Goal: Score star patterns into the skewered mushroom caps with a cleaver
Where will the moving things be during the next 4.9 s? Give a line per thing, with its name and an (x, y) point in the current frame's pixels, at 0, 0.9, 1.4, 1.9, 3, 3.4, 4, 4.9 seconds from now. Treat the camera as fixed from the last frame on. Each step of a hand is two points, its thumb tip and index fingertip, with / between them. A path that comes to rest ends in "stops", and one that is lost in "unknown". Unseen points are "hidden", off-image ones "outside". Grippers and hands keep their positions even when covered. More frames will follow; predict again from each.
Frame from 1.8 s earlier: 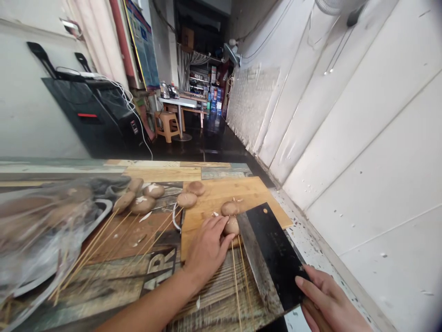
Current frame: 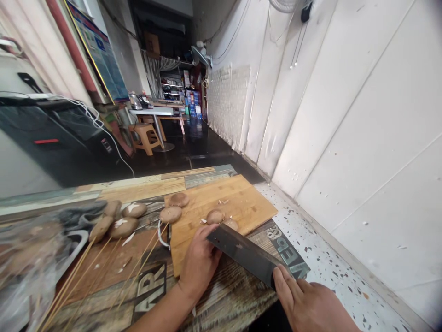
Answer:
black cleaver with wooden handle: (250, 256) (255, 246) (272, 245) (271, 244) (274, 251) (276, 247) (280, 243) (258, 225)
left hand: (218, 241)/(223, 228) (225, 238)/(227, 232) (225, 238)/(226, 228) (224, 238)/(225, 228) (226, 230)/(219, 219) (192, 208)/(195, 205) (182, 207)/(181, 213) (220, 218)/(220, 211)
right hand: (290, 293)/(273, 271) (284, 277)/(276, 275) (288, 247)/(296, 257) (286, 242)/(292, 250) (298, 251)/(302, 262) unknown

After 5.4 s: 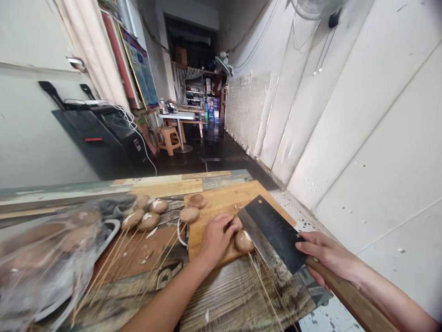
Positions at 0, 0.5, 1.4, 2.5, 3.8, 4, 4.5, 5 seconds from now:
black cleaver with wooden handle: (276, 238) (270, 232) (257, 245) hidden (283, 235) (282, 234) (275, 229) (297, 236)
skewer with two brown mushrooms: (242, 236) (241, 235) (240, 224) (247, 236) stops
left hand: (236, 224)/(237, 218) (236, 223)/(238, 219) (232, 231)/(237, 228) (236, 230)/(236, 227) (236, 228)/(236, 221) (236, 228)/(236, 222) (236, 229)/(236, 222) (237, 220)/(236, 216)
right hand: (292, 243)/(302, 252) (284, 232)/(291, 240) (302, 278)/(284, 259) unknown

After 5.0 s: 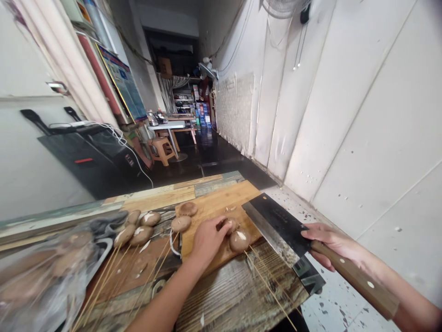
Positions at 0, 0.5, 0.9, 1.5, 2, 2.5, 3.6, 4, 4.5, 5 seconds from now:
black cleaver with wooden handle: (285, 231) (280, 238) (282, 234) (285, 235) (279, 258) (273, 244) (329, 247) (304, 259) (277, 269) (278, 265)
skewer with two brown mushrooms: (237, 236) (236, 236) (236, 236) (237, 235) (226, 236) (228, 236) (273, 260) (236, 229) (232, 226) (232, 227)
left hand: (229, 223)/(228, 218) (200, 203)/(202, 205) (216, 229)/(204, 215) (237, 249)/(237, 215) (227, 245)/(224, 227) (232, 243)/(227, 227) (344, 323)/(331, 302) (229, 221)/(244, 225) (236, 246)/(233, 231) (234, 243)/(233, 232)
right hand: (299, 231)/(311, 241) (294, 244)/(301, 254) (295, 241)/(304, 255) (299, 243)/(304, 254) (295, 264)/(302, 277) (287, 257)/(296, 270) (349, 275)/(367, 302) (322, 275)/(332, 307) (295, 280)/(303, 301) (298, 275)/(308, 292)

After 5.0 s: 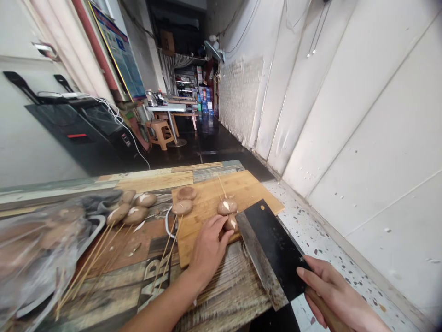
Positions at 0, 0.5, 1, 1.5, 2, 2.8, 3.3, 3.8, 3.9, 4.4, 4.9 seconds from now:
black cleaver with wooden handle: (274, 255) (274, 254) (272, 252) (268, 246) (267, 248) (279, 244) (279, 246) stops
left hand: (230, 230)/(230, 219) (231, 230)/(231, 219) (230, 229)/(232, 219) (230, 229)/(232, 219) (230, 230)/(232, 219) (232, 229)/(231, 216) (237, 225)/(241, 221) (234, 219)/(238, 226) (225, 210)/(231, 212) (167, 193)/(174, 189) (223, 209)/(241, 207)
right hand: (293, 265)/(301, 282) (292, 265)/(303, 279) (291, 263)/(302, 276) (285, 255)/(295, 268) (284, 255)/(291, 268) (297, 254)/(301, 268) (298, 256)/(299, 268) (298, 259)/(298, 271) (298, 259)/(298, 272) (294, 261)/(297, 271) (296, 261)/(299, 274)

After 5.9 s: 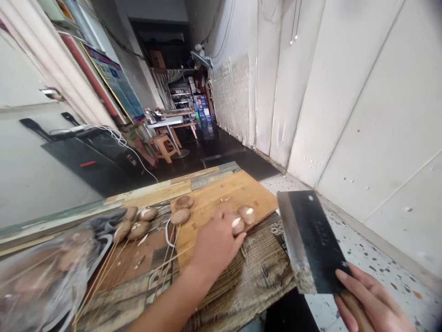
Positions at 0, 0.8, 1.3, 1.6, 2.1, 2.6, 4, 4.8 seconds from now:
black cleaver with wooden handle: (314, 245) (264, 254) (263, 253) (256, 242) (244, 247) (240, 252) (266, 242) (264, 238)
skewer with two brown mushrooms: (241, 221) (222, 230) (222, 230) (222, 229) (223, 226) (223, 226) (224, 231) (224, 230)
left hand: (244, 230)/(234, 219) (226, 237)/(226, 223) (227, 237)/(226, 223) (227, 236)/(226, 223) (226, 237)/(228, 226) (221, 239)/(225, 231) (229, 236)/(226, 225) (229, 236)/(227, 225)
right hand: (335, 266)/(352, 307) (282, 259)/(294, 277) (280, 258)/(292, 274) (272, 242)/(283, 254) (289, 293)/(268, 266) (283, 300)/(266, 267) (282, 244)/(294, 256) (282, 236)/(290, 246)

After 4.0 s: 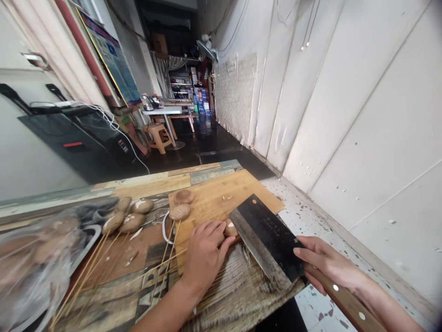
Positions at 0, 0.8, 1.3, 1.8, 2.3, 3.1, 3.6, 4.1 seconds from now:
black cleaver with wooden handle: (271, 245) (269, 241) (270, 243) (273, 242) (277, 240) (242, 238) (205, 242) (257, 254)
skewer with two brown mushrooms: (227, 231) (226, 230) (226, 231) (223, 234) (227, 230) (206, 240) stops
left hand: (232, 236)/(228, 225) (232, 237)/(230, 225) (232, 237)/(229, 225) (232, 236)/(226, 221) (225, 227)/(229, 228) (207, 215)/(204, 210) (153, 223)/(155, 221) (206, 244)/(204, 228)
right hand: (289, 250)/(300, 262) (288, 240)/(295, 251) (290, 243)/(292, 253) unknown

